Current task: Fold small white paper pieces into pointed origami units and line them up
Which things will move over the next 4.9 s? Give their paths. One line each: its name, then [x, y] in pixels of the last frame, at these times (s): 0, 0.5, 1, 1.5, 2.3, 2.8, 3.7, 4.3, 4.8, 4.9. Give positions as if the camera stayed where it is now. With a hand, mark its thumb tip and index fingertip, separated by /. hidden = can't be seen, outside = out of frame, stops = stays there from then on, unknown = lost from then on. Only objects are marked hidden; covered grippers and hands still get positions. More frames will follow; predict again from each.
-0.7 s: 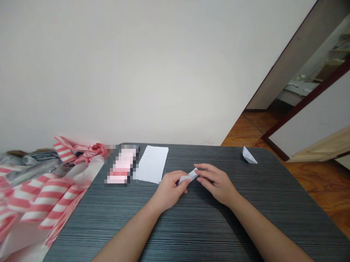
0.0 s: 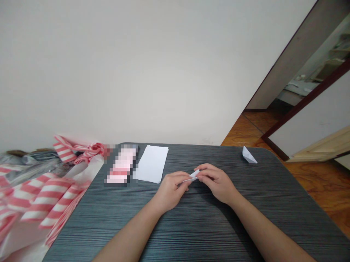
folded white paper piece: [192, 176] [191, 177] [191, 179] [190, 180] [188, 187] [187, 188] [186, 194] [186, 193] [192, 196] [197, 197]
left hand: [191, 181]/[195, 191] [191, 179]/[190, 192] [193, 185]/[192, 172] [191, 181]/[193, 184] [192, 181]/[195, 189] [192, 181]/[195, 187] [191, 184]/[194, 191] [189, 177]/[192, 184] [192, 184]/[197, 184] [193, 185]/[196, 186]
right hand: [201, 176]/[195, 177] [201, 176]/[199, 178] [200, 177]/[199, 182] [198, 182]/[196, 184] [197, 182]/[197, 187] [199, 183]/[195, 187] [196, 184]/[197, 191] [197, 182]/[198, 189] [197, 179]/[200, 188] [196, 182]/[198, 189]

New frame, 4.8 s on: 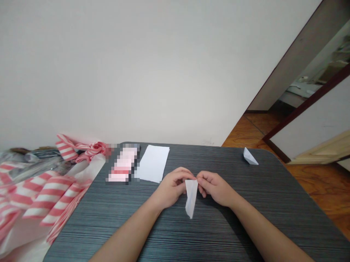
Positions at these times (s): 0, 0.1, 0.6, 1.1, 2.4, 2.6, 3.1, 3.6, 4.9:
folded white paper piece: [191, 195] [197, 196] [193, 175] [191, 179] [190, 177] [190, 178] [188, 180] stops
left hand: [192, 183]/[197, 183] [193, 184]/[196, 185] [186, 178]/[187, 181] [191, 182]/[192, 181] [188, 178]/[189, 177] [190, 180]/[192, 180] [192, 181]/[192, 188] [191, 178]/[191, 184] [191, 180]/[192, 173]
right hand: [197, 179]/[200, 188] [196, 182]/[197, 189] [206, 172]/[200, 171] [200, 178]/[197, 177] [201, 179]/[200, 179] [201, 178]/[200, 181] [200, 179]/[198, 183] [200, 179]/[194, 178] [198, 179]/[198, 183]

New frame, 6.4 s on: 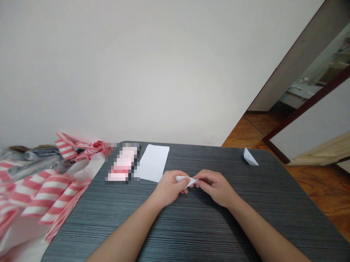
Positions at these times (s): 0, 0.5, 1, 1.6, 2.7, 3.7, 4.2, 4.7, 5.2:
folded white paper piece: [189, 181] [188, 184] [184, 191] [183, 193] [188, 183] [191, 180] stops
left hand: [190, 179]/[192, 184] [191, 180]/[194, 185] [190, 182]/[193, 189] [190, 184]/[193, 191] [189, 178]/[188, 182] [190, 181]/[191, 172] [194, 186]/[195, 172] [191, 183]/[193, 169] [190, 178]/[191, 167]
right hand: [198, 182]/[193, 183] [199, 182]/[195, 186] [196, 183]/[192, 185] [195, 184]/[194, 190] [200, 176]/[201, 183] [195, 180]/[193, 180] [194, 181]/[193, 179] [196, 181]/[191, 172] [197, 177]/[189, 169]

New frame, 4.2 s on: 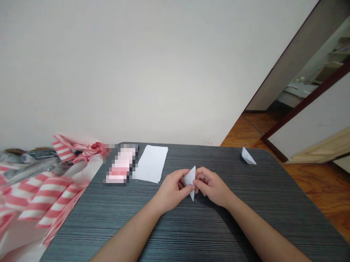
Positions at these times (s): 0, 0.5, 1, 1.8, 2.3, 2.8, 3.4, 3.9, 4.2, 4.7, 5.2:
folded white paper piece: [191, 180] [192, 180] [192, 179] [192, 178] [190, 179] [190, 180] [192, 182] [195, 188] [192, 181] stops
left hand: [194, 187]/[195, 173] [191, 184]/[193, 171] [190, 179]/[191, 168] [189, 178]/[191, 174] [191, 184]/[191, 181] [193, 186]/[192, 186] [194, 187]/[192, 190] [195, 191]/[192, 195] [193, 186]/[192, 189] [189, 177]/[191, 189] [189, 176]/[192, 190]
right hand: [194, 182]/[193, 180] [196, 182]/[191, 173] [197, 178]/[189, 171] [201, 179]/[192, 176] [196, 181]/[192, 173] [195, 181]/[197, 189] [197, 179]/[196, 186] [197, 178]/[199, 188] [197, 178]/[197, 185] [196, 180]/[198, 189] [197, 178]/[199, 188]

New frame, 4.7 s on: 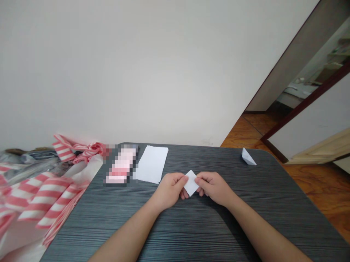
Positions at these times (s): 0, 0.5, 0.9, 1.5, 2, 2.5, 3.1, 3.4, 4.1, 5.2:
left hand: [189, 176]/[191, 189] [189, 176]/[191, 190] [190, 178]/[191, 186] [188, 176]/[189, 186] [188, 176]/[192, 185] [192, 180]/[194, 181] [190, 179]/[192, 185] [190, 179]/[192, 186] [192, 180]/[191, 190] [187, 176]/[189, 186]
right hand: [196, 179]/[198, 189] [196, 178]/[199, 188] [196, 179]/[195, 187] [196, 188]/[194, 185] [197, 180]/[197, 184] [198, 177]/[199, 183] [197, 179]/[194, 175] [197, 180]/[193, 177] [193, 183]/[196, 191] [198, 178]/[203, 190]

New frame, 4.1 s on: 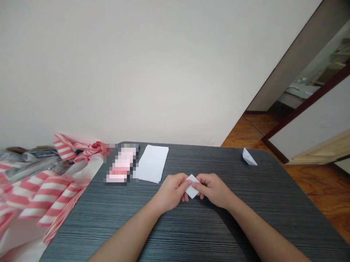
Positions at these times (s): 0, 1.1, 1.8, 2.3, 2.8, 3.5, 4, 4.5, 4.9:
folded white paper piece: [192, 186] [193, 181] [194, 188] [198, 190] [193, 184] [190, 187] [188, 185] [189, 183] [189, 179]
right hand: [193, 183]/[196, 191] [199, 178]/[204, 190] [200, 182]/[196, 182] [198, 181]/[192, 178] [197, 182]/[192, 178] [195, 184]/[190, 181] [197, 188]/[190, 186] [195, 188]/[192, 188] [196, 181]/[195, 183]

